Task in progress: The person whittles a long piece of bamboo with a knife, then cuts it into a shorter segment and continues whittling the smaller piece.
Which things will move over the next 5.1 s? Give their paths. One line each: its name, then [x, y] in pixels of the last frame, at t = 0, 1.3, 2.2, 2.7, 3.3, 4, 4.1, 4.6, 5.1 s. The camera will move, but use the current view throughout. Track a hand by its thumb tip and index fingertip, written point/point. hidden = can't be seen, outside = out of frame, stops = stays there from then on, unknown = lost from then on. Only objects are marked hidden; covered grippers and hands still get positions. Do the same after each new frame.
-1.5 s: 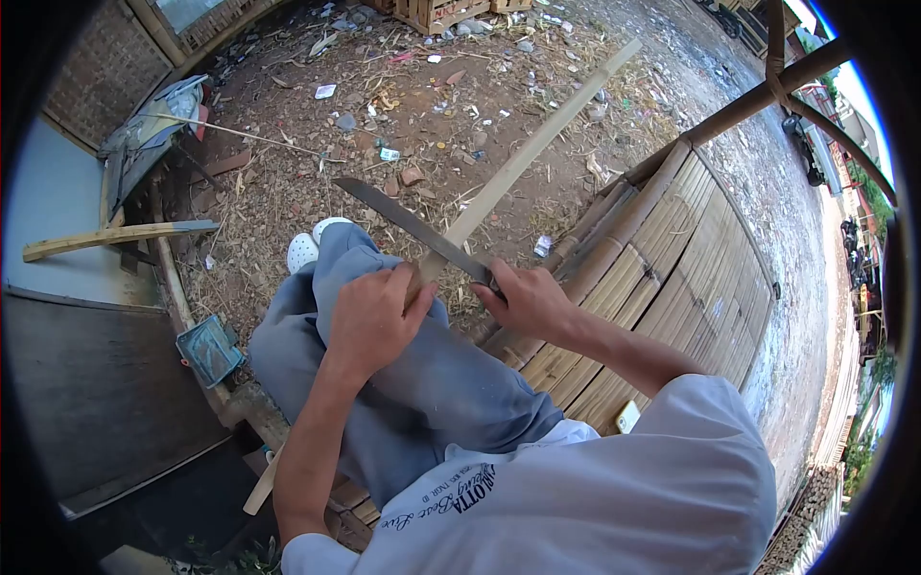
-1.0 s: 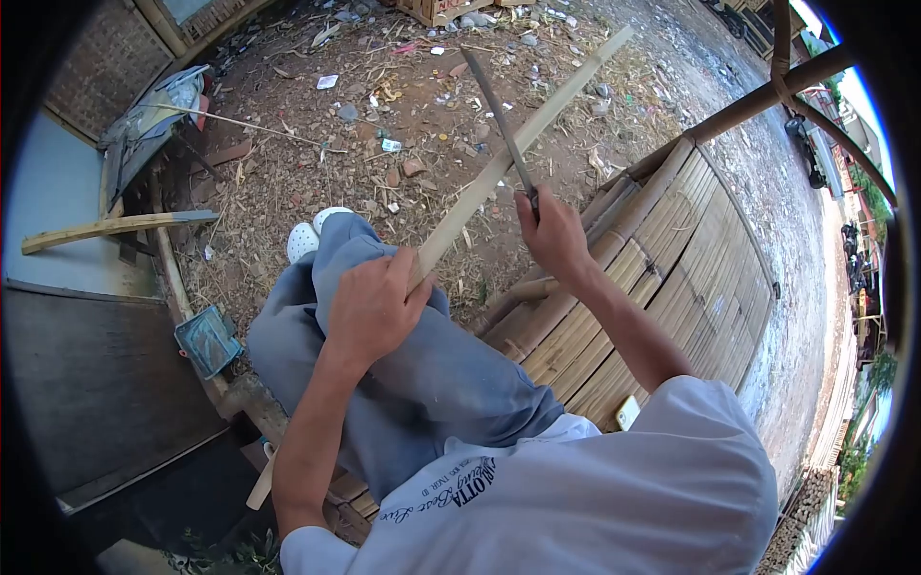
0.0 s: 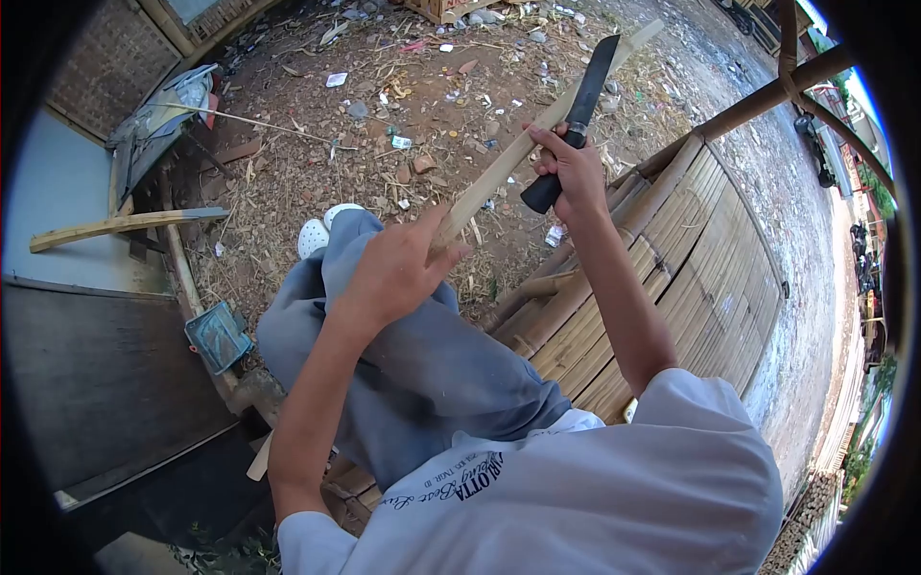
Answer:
large black-handled knife: [578, 118] [458, 192] [449, 203] [518, 172] [518, 182] [541, 176] [500, 198] [524, 182] [523, 184]
left hand: [466, 245]/[445, 217] [443, 250]/[417, 249] [438, 243]/[420, 256] [440, 245]/[420, 261] [434, 242]/[418, 260] [429, 241]/[414, 259] [432, 239]/[416, 258] stops
right hand: [532, 122]/[557, 127] [477, 251]/[497, 245] [503, 209]/[509, 221] [519, 199]/[517, 218] [513, 201]/[517, 232] [521, 206]/[529, 235] [498, 225]/[511, 252] [518, 201]/[521, 232] [508, 208]/[522, 239]

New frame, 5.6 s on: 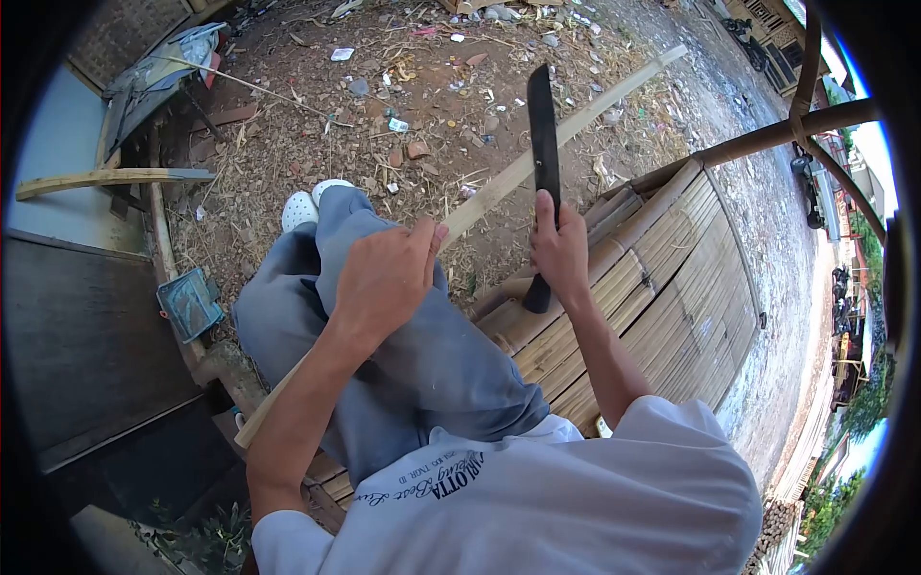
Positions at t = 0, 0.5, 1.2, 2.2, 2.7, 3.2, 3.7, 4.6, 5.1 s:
long bamboo strip: [473, 208] [473, 209] [472, 207] [471, 206] [473, 207] [475, 206] [477, 204] [494, 196] [484, 176]
large black-handled knife: [547, 180] [547, 178] [557, 174] [549, 180] [543, 182] [549, 174] [552, 167] [582, 162] [584, 161]
left hand: [442, 227]/[420, 243] [440, 229]/[418, 245] [435, 229]/[412, 249] [435, 226]/[412, 248] [437, 229]/[416, 248] [438, 228]/[416, 248] [438, 226]/[416, 244] [438, 249]/[407, 253] [435, 238]/[397, 256]
right hand: [535, 195]/[536, 232] [537, 187]/[536, 223] [529, 199]/[527, 233] [537, 194]/[540, 226] [525, 195]/[533, 232] [527, 198]/[532, 235] [547, 172]/[540, 199] [564, 171]/[564, 199] [576, 162]/[573, 190]

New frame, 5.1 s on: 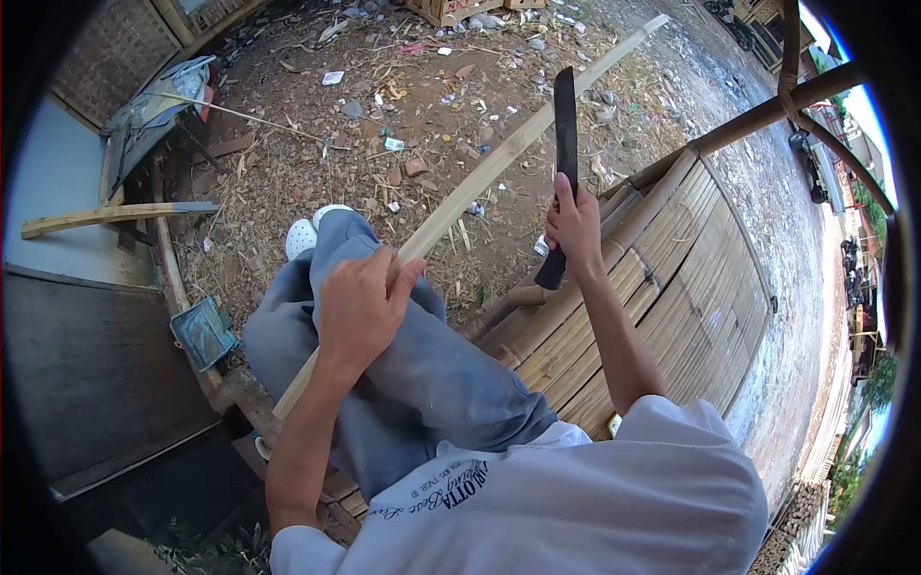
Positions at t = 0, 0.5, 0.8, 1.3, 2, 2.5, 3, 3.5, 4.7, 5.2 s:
large black-handled knife: [567, 167] [567, 158] [521, 182] [520, 180] [555, 159] [544, 162] [535, 173] [536, 169] [561, 166] [577, 171]
left hand: [421, 261]/[387, 280] [420, 260]/[388, 281] [419, 255]/[387, 277] [417, 256]/[385, 279] [414, 260]/[385, 287] [396, 250]/[386, 274] stops
right hand: [558, 169]/[558, 197] [558, 162]/[556, 190] [548, 167]/[549, 195] [513, 200]/[522, 226] [568, 164]/[563, 191] [546, 171]/[539, 205] [526, 197]/[527, 230] [565, 165]/[558, 194] [551, 176]/[546, 204] [563, 173]/[554, 198]

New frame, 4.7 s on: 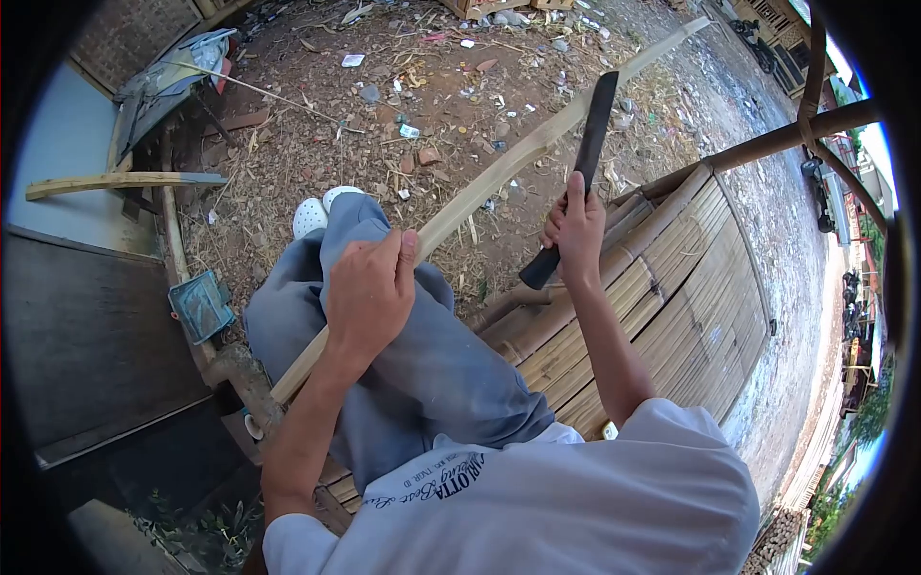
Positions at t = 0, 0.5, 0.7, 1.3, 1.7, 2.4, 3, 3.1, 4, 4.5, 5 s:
long bamboo strip: [481, 187] [480, 194] [480, 198] [474, 190] [483, 86] outside [397, 97] [352, 116] [405, 218] [417, 246] [482, 220]
large black-handled knife: [584, 168] [600, 175] [535, 188] [496, 211] [615, 143] [515, 225] [598, 261] [598, 255] [408, 233] [469, 177] [505, 172]
left hand: [415, 236]/[400, 264] [416, 234]/[397, 266] [415, 232]/[396, 262] [414, 223]/[399, 253] [399, 178]/[378, 211] [484, 139]/[495, 153] [317, 160]/[262, 107] [254, 140]/[189, 74] [384, 247]/[366, 260] [422, 237]/[407, 251] [472, 247]/[458, 238]
right hand: [574, 177]/[566, 204] [586, 175]/[575, 199] [536, 210]/[537, 239] [494, 233]/[490, 255] [589, 163]/[581, 194] [488, 264]/[495, 241] [597, 316]/[599, 296] [604, 309]/[605, 291] [448, 303]/[437, 242] [494, 244]/[497, 201] [516, 224]/[524, 205]

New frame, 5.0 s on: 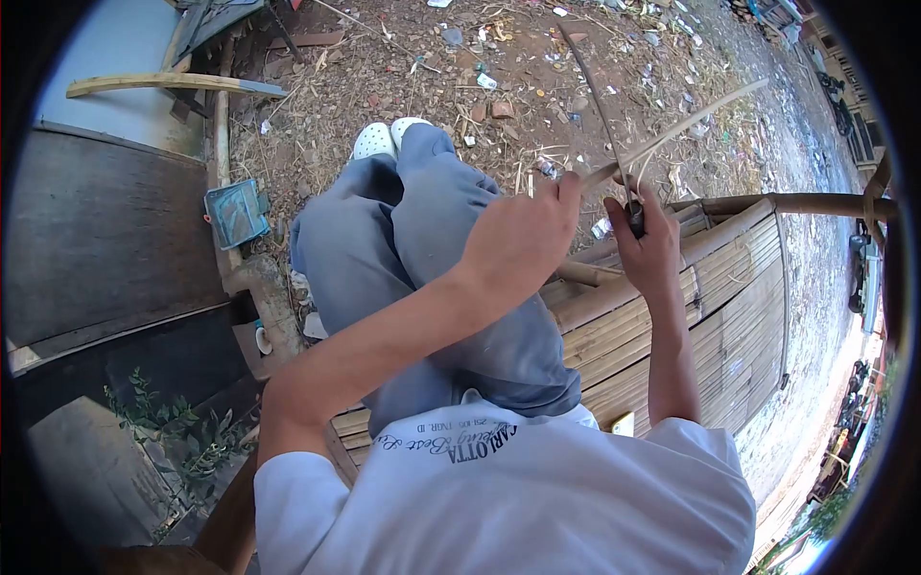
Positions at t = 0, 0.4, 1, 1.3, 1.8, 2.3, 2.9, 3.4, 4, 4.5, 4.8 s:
long bamboo strip: [583, 184] [594, 197] [567, 188] [573, 185] [571, 183] [568, 184] [568, 196] [566, 194] [576, 190] [573, 196] [574, 201]
large black-handled knife: [610, 144] [631, 174] [623, 133] [625, 127] [626, 121] [630, 119] [601, 143] [614, 140] [667, 111] [686, 115] [649, 133]
left hand: [566, 207]/[554, 195] [582, 209]/[561, 198] [558, 196]/[524, 206] [555, 197]/[523, 206] [556, 197]/[524, 208] [558, 197]/[526, 209] [560, 198]/[526, 208] [559, 202]/[527, 210] [563, 202]/[530, 210] [558, 206]/[526, 217] [570, 202]/[535, 214]
right hand: [609, 198]/[619, 181] [604, 228]/[617, 221] [641, 197]/[651, 207] [648, 195]/[656, 197] [651, 192]/[658, 195] [644, 202]/[654, 204] [650, 204]/[654, 210] [633, 231]/[642, 238] [680, 175]/[686, 186] [678, 186]/[680, 197] [679, 196]/[680, 204]

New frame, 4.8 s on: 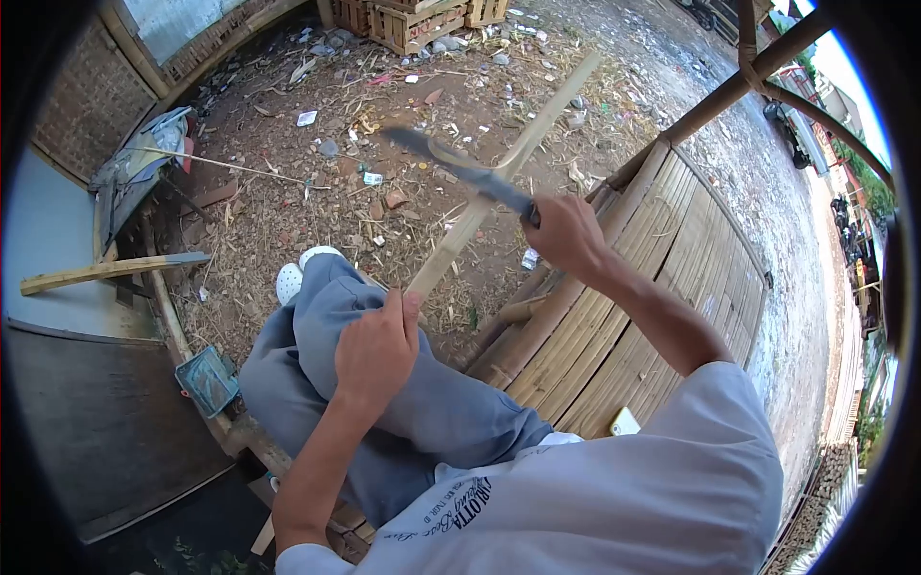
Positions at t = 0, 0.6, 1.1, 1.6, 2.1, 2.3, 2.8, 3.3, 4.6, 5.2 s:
long bamboo strip: [424, 280] [428, 281] [433, 276] [426, 271] [413, 261] [417, 268] [414, 289] [404, 290] [403, 298] [411, 289]
large black-handled knife: [478, 175] [454, 229] [575, 80] [646, 105] [542, 159] [534, 178] [435, 228] [474, 165] [517, 151] [425, 232]
left hand: [417, 285]/[401, 306] [417, 294]/[401, 316] [413, 292]/[398, 312] [395, 312]/[384, 333] [346, 337]/[325, 352] [413, 278]/[390, 290] [413, 296]/[398, 321] [400, 301]/[382, 320] [400, 304]/[385, 326] [412, 296]/[397, 309]
right hand: [532, 212]/[539, 218] [534, 195]/[546, 201] [598, 115]/[603, 129] [624, 102]/[630, 121] [515, 141]/[496, 140] [500, 167]/[480, 169] [489, 264]/[499, 261] [501, 217]/[509, 220] [527, 196]/[537, 208] [483, 254]/[492, 247]

